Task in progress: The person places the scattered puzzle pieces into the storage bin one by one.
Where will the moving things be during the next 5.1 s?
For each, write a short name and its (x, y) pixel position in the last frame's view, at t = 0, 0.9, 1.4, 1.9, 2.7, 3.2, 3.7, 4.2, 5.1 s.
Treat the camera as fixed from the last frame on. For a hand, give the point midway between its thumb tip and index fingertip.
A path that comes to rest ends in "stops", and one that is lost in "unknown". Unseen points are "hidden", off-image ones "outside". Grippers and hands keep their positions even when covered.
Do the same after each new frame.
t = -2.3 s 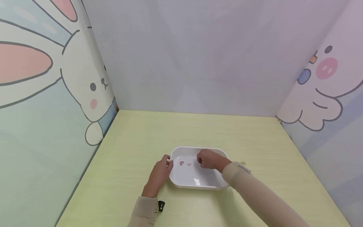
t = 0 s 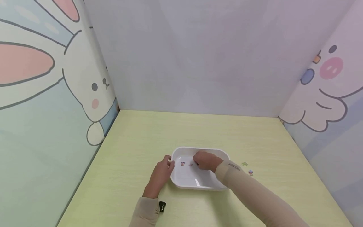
right hand: (199, 167) (200, 166) (202, 164) (203, 163) (215, 154) (225, 152) (237, 154) (242, 157) (247, 164)

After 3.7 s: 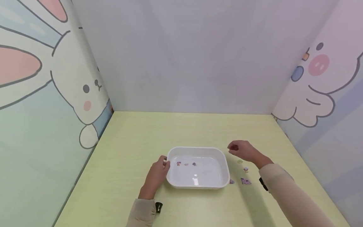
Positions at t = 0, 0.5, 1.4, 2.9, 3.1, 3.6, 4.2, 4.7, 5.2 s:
green puzzle piece: (240, 161) (240, 161) (240, 161) (240, 161) (239, 160) (239, 159) (239, 156) (237, 154) (232, 151)
right hand: (231, 151) (236, 155) (241, 161) (242, 164) (242, 164) (241, 162) (241, 160) (239, 157) (234, 154)

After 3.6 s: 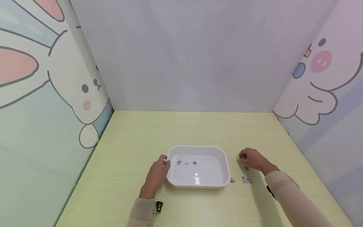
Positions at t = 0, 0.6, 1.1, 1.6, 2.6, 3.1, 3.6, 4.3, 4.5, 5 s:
green puzzle piece: (239, 158) (240, 155) (237, 153) (233, 150) (217, 149) (210, 152) (206, 156) (203, 161) stops
right hand: (242, 161) (242, 159) (239, 156) (234, 153) (218, 154) (211, 157) (207, 160) (207, 164) stops

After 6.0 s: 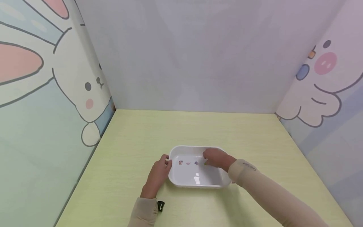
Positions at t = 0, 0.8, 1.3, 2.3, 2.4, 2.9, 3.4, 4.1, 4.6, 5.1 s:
right hand: (208, 164) (207, 159) (208, 156) (225, 152) (227, 152) (238, 156) (243, 161) (249, 169) (250, 172) (250, 173)

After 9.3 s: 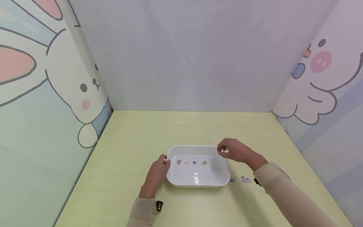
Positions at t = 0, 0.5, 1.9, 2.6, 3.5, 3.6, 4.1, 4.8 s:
pink and blue puzzle piece: (219, 150) (208, 150) (180, 166) (179, 171) hidden hidden hidden (180, 174)
right hand: (220, 155) (209, 155) (180, 172) (180, 177) (179, 176) (179, 177) (180, 177) (179, 173)

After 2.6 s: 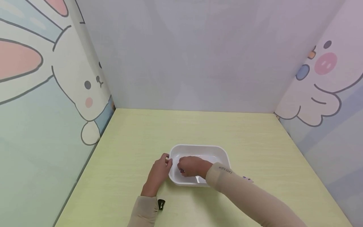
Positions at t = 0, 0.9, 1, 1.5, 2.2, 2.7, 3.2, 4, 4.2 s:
right hand: (183, 176) (181, 175) (181, 176) (182, 176) (181, 172) (183, 167) (189, 163) (200, 159) (205, 158)

